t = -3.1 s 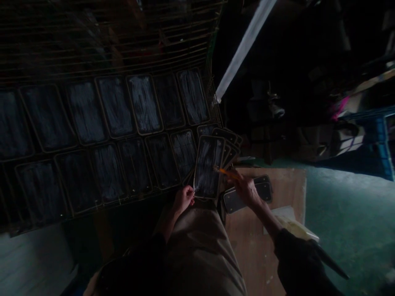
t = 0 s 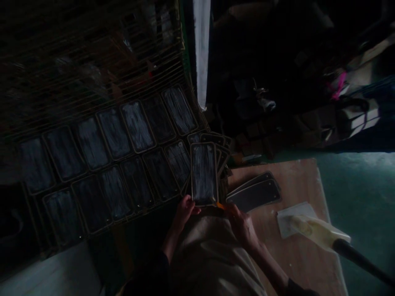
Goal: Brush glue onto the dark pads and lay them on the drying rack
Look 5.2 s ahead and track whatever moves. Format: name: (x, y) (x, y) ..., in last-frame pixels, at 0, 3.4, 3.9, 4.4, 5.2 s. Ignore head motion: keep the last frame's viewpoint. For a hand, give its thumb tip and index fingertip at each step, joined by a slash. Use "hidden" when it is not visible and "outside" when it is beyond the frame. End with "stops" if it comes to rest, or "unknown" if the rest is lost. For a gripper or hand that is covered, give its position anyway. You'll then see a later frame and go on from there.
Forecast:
orange-handled glue brush: (221, 206) (323, 248) (320, 251) (284, 221) (215, 166)
dark rectangular pad: (204, 173) hidden hidden (159, 116) (159, 116)
right hand: (229, 212)/(224, 207) (335, 258)/(324, 250) (334, 261)/(326, 254) unknown

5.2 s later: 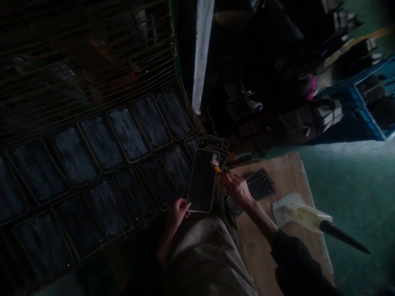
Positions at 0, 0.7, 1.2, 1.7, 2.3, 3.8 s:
orange-handled glue brush: (218, 169) (214, 160) (201, 177) (194, 204) (212, 164) (217, 166)
right hand: (223, 181)/(218, 176) (220, 168)/(216, 163) (206, 187)/(202, 182) (203, 216)/(195, 211) (219, 176)/(215, 170) (225, 177)/(219, 170)

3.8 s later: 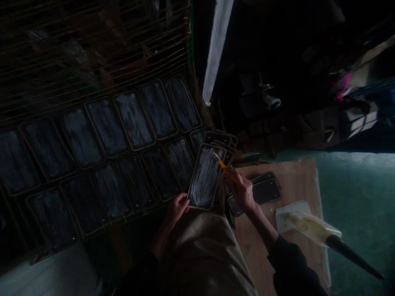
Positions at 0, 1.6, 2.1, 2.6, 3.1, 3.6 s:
orange-handled glue brush: (222, 164) hidden (235, 183) (233, 164) (211, 197) (204, 182)
dark rectangular pad: (206, 176) (181, 94) (182, 100) stops
left hand: (190, 200)/(188, 197) (172, 116)/(173, 109) (183, 120)/(180, 117) (182, 157)/(180, 156) (190, 195)/(186, 198) (189, 196)/(188, 199)

